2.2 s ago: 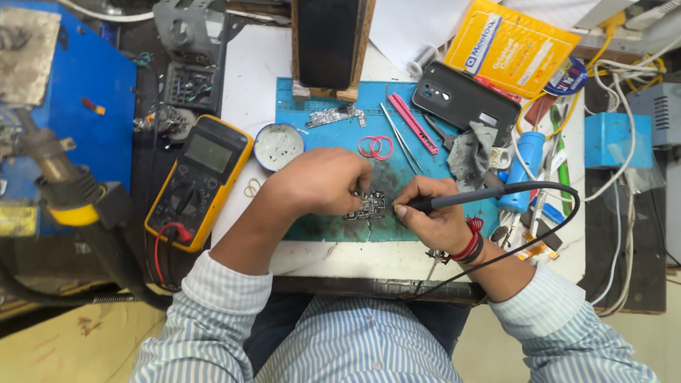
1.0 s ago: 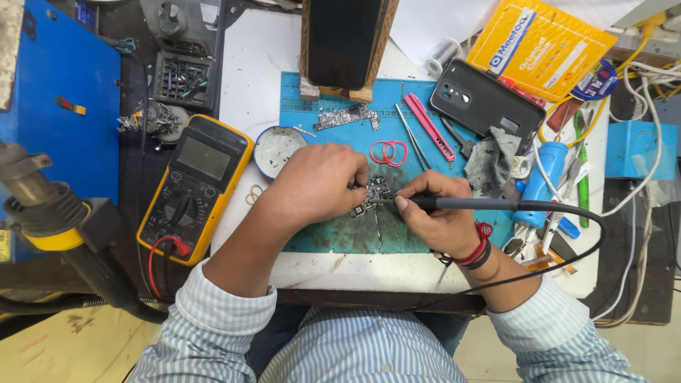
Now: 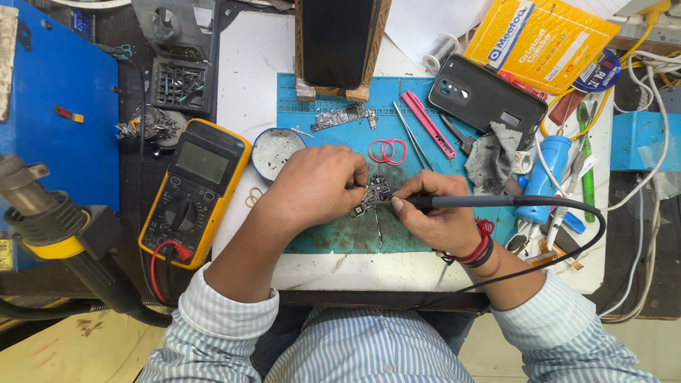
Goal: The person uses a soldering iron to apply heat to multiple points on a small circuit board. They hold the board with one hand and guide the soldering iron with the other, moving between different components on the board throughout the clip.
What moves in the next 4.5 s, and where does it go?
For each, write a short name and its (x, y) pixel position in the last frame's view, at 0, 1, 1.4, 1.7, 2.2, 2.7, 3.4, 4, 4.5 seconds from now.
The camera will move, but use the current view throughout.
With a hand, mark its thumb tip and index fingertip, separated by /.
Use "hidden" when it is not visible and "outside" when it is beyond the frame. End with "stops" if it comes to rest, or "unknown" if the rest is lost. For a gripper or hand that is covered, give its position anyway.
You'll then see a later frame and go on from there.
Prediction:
round blue tin of paste: (279, 154) (282, 141) (284, 136) (279, 132) stops
left hand: (360, 193)/(355, 186) (340, 180)/(342, 142) (302, 158)/(288, 89) (354, 191)/(353, 179) (358, 197)/(352, 179) (358, 196)/(352, 178) (358, 197)/(352, 179) (364, 193)/(364, 175) (359, 196)/(348, 181)
right hand: (397, 202)/(401, 200) (404, 196)/(408, 196) (403, 195)/(406, 195) (406, 195)/(410, 197) (401, 198)/(405, 198) (401, 199)/(405, 197) (399, 200)/(404, 199) (413, 196)/(418, 199) (402, 202)/(407, 202)

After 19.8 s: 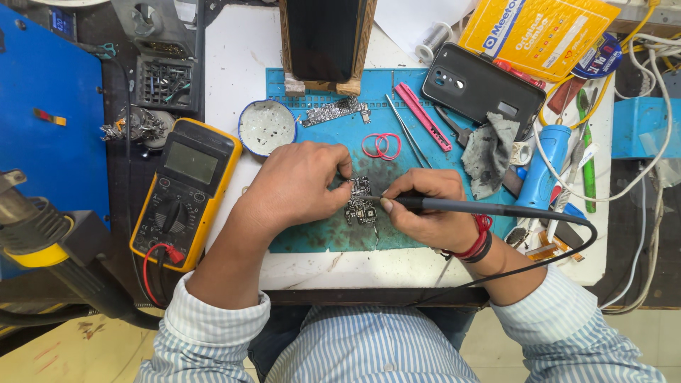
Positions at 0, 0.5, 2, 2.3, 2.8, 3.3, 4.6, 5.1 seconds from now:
left hand: (346, 186)/(341, 178) (347, 187)/(341, 179) (345, 185)/(341, 177) (347, 187)/(341, 179) (346, 187)/(341, 179) (345, 187)/(341, 179) (352, 231)/(360, 176) (351, 219)/(361, 174)
right hand: (388, 204)/(390, 199) (392, 201)/(395, 198) (391, 204)/(395, 201) (391, 204)/(395, 202) (391, 204)/(395, 201) (391, 205)/(393, 201) (398, 204)/(405, 201) (393, 202)/(399, 199)

